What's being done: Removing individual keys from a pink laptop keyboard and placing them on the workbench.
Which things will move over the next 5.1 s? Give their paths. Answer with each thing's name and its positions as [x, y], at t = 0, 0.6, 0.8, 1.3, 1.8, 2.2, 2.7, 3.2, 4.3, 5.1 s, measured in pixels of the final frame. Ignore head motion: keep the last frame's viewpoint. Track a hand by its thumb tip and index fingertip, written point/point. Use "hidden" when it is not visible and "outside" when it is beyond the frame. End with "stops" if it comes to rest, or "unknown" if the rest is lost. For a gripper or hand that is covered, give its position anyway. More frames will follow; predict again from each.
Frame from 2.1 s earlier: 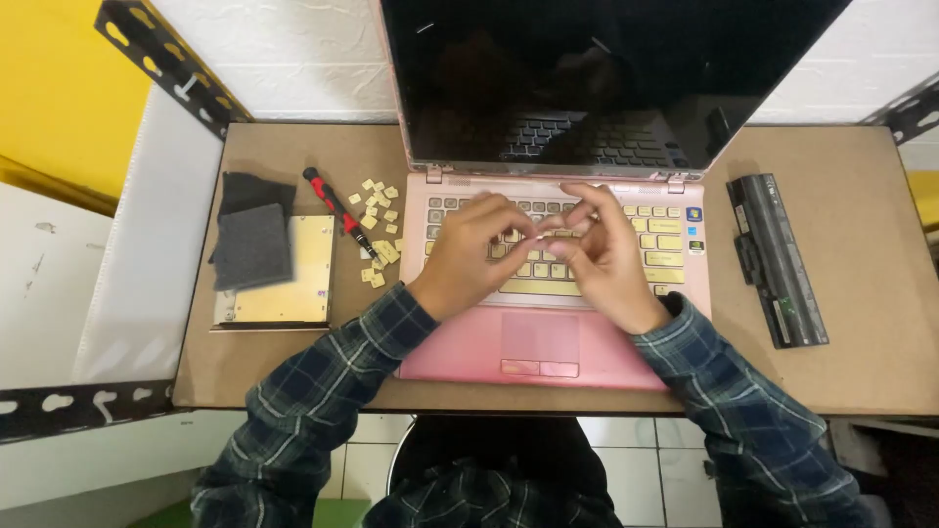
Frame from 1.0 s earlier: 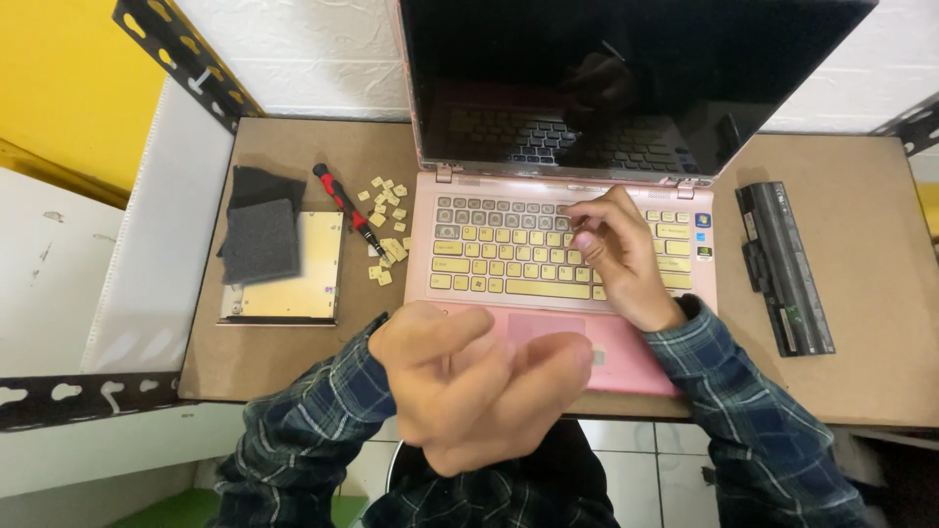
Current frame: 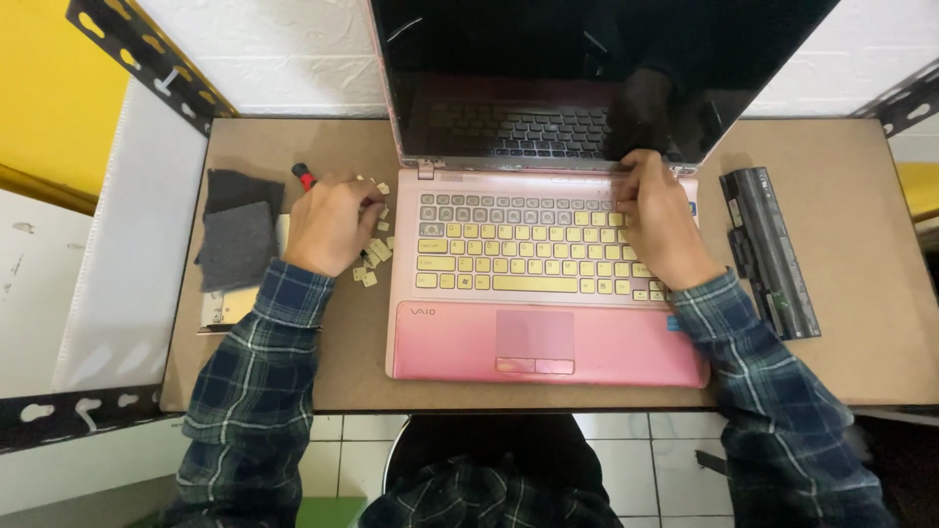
small cream keycap: hidden hidden [650, 198] [509, 271] [479, 254] hidden hidden hidden hidden hidden
left hand: [376, 210]/[379, 205] [370, 207]/[373, 204] [365, 203]/[372, 200] [510, 279]/[514, 261] [479, 263]/[486, 244] [367, 211]/[380, 203] [366, 207]/[377, 202] [362, 210]/[370, 201] [471, 268]/[472, 259] [354, 212]/[358, 206]
right hand: [623, 209]/[621, 166] [649, 192]/[654, 151] [658, 186]/[669, 131] [511, 267]/[520, 199] [542, 243]/[535, 199] [636, 214]/[643, 167] [633, 211]/[643, 168] [652, 194]/[660, 163] [480, 267]/[470, 198] [655, 213]/[676, 152]

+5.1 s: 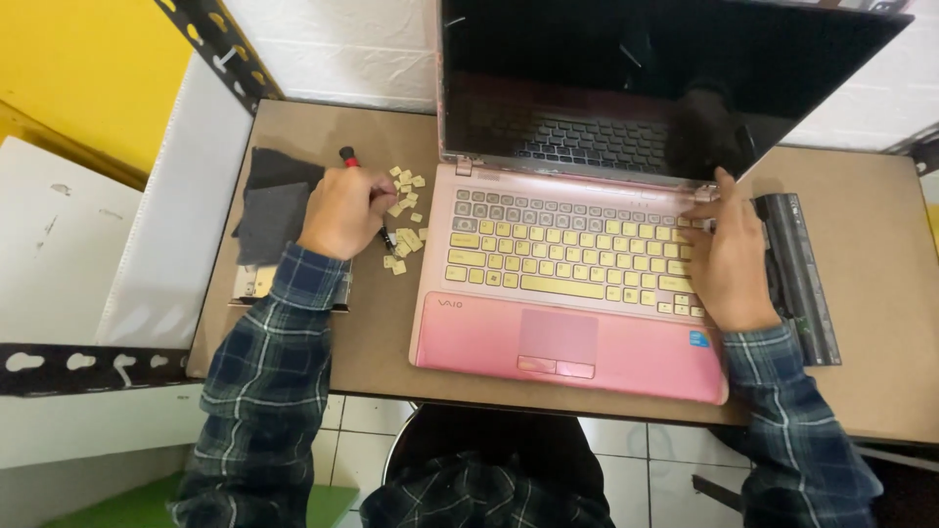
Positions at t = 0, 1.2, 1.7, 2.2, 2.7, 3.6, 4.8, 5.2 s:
small cream keycap: hidden hidden [697, 226] [554, 285] [393, 179] hidden hidden hidden
left hand: [390, 201]/[394, 196] [392, 208]/[390, 197] [390, 175]/[391, 177] [558, 291]/[562, 285] [386, 186]/[390, 177] [394, 200]/[395, 205] [727, 228]/[714, 247] [724, 229]/[712, 246]
right hand: [687, 229]/[714, 170] [717, 214]/[718, 179] [697, 223]/[715, 179] [556, 289]/[576, 215] [696, 229]/[732, 174] [700, 226]/[709, 214] [741, 231]/[743, 209] [740, 230]/[738, 210]

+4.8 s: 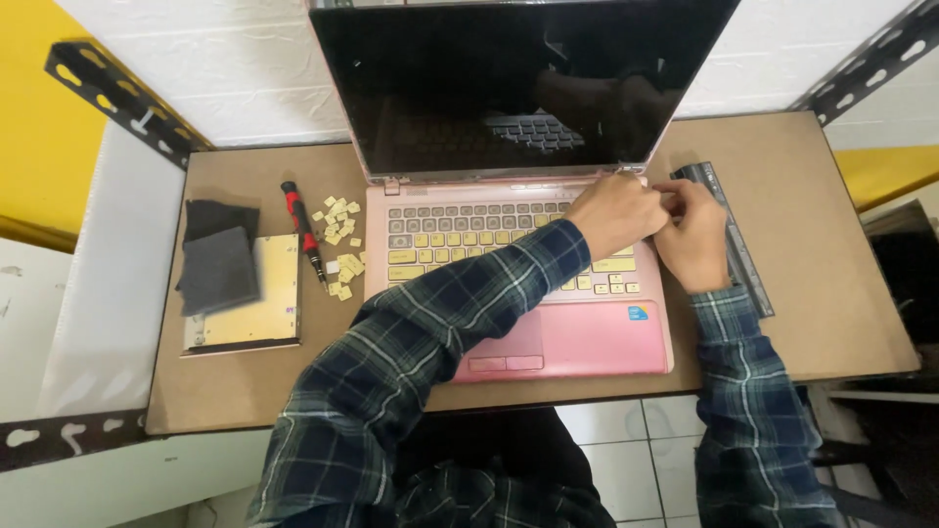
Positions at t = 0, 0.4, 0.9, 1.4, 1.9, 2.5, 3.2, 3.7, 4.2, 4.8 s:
small cream keycap: hidden hidden hidden [641, 169] [575, 280] [328, 208] hidden hidden hidden hidden
left hand: [646, 203]/[638, 222] [645, 204]/[637, 222] [630, 210]/[624, 211] [629, 167]/[640, 156] [574, 287]/[586, 261] [327, 207]/[327, 217] [412, 267]/[404, 252] [429, 321]/[405, 265] [456, 317]/[407, 256] [432, 309]/[400, 258]
right hand: [659, 203]/[657, 183] [657, 203]/[654, 184] [649, 201]/[649, 187] [649, 202]/[648, 189] [648, 204]/[646, 191] [635, 199]/[645, 188] [598, 177]/[625, 165] [609, 182]/[636, 170] stops

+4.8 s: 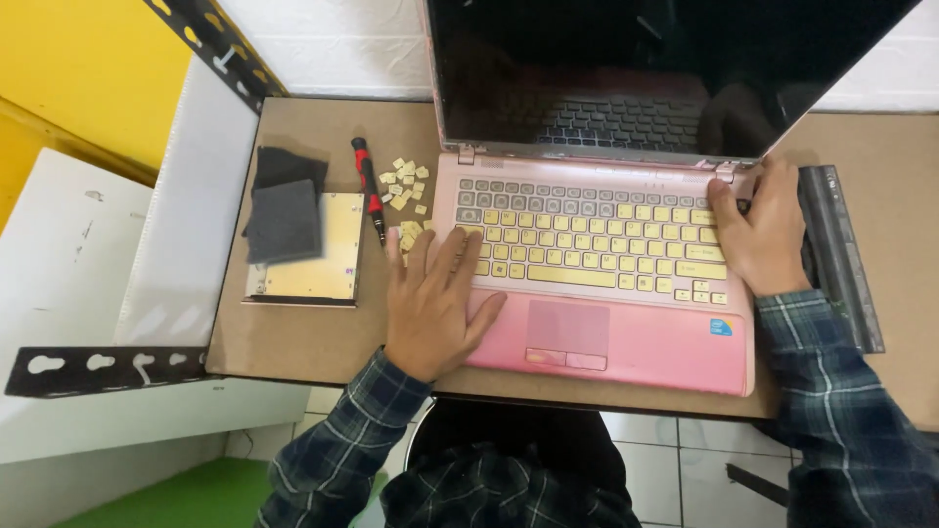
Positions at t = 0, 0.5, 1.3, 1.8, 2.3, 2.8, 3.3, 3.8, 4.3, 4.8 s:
left hand: [503, 292]/[476, 234] [509, 304]/[474, 229] [467, 228]/[435, 175] [472, 235]/[443, 159] [475, 228]/[442, 151] [470, 228]/[443, 149] [477, 252]/[446, 148] [469, 230]/[441, 147] [466, 231]/[439, 152] [483, 259]/[473, 228]

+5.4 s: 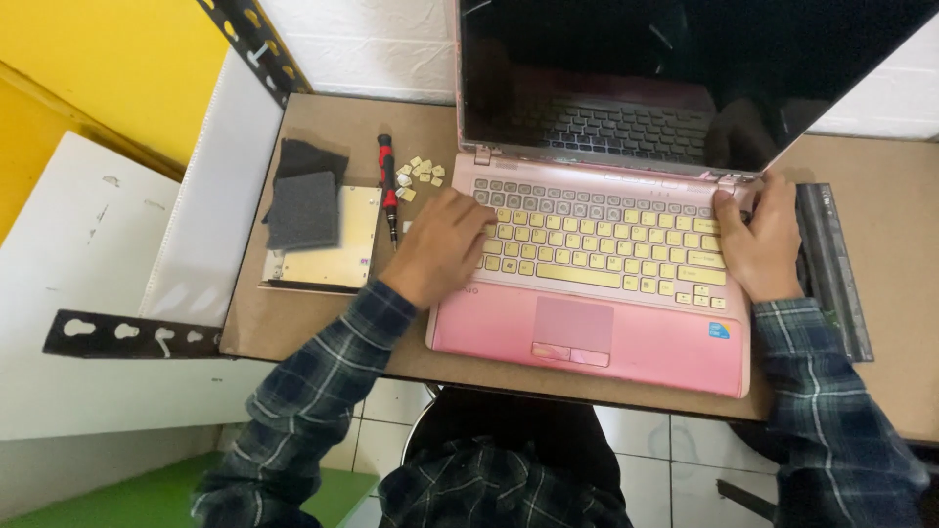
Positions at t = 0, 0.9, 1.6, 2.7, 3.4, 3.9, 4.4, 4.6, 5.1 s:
left hand: [482, 234]/[492, 221] [450, 204]/[447, 215] [476, 230]/[477, 232] [469, 247]/[483, 229] [457, 249]/[481, 227] [461, 252]/[487, 225] [473, 234]/[487, 194] [474, 224]/[508, 197] [471, 228]/[513, 216]

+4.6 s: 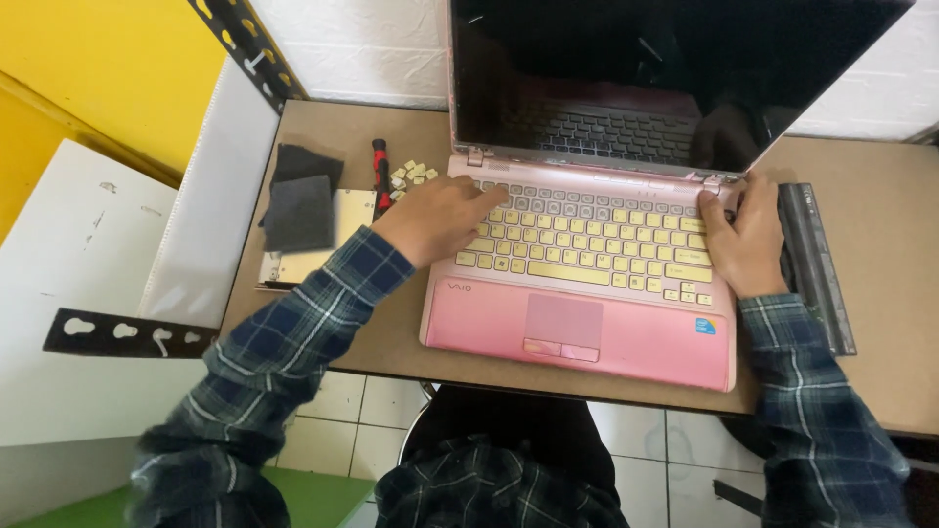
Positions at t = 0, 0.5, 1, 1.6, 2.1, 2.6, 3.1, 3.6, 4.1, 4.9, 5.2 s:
left hand: [467, 224]/[500, 198] [464, 228]/[504, 216] [474, 238]/[488, 196] [453, 227]/[485, 210] [448, 239]/[484, 221] [455, 238]/[479, 217] [503, 225]/[509, 195] [504, 221]/[497, 184] [497, 224]/[497, 195] [497, 237]/[498, 247] [463, 189]/[470, 181]
right hand: [705, 190]/[729, 178] [704, 192]/[731, 178] [707, 189]/[730, 175] [707, 192]/[733, 174] [706, 192]/[731, 175] [703, 190]/[728, 174] [704, 195]/[738, 171] [702, 196]/[736, 167] [701, 198]/[735, 167] [518, 228]/[505, 206] [504, 226]/[491, 184]

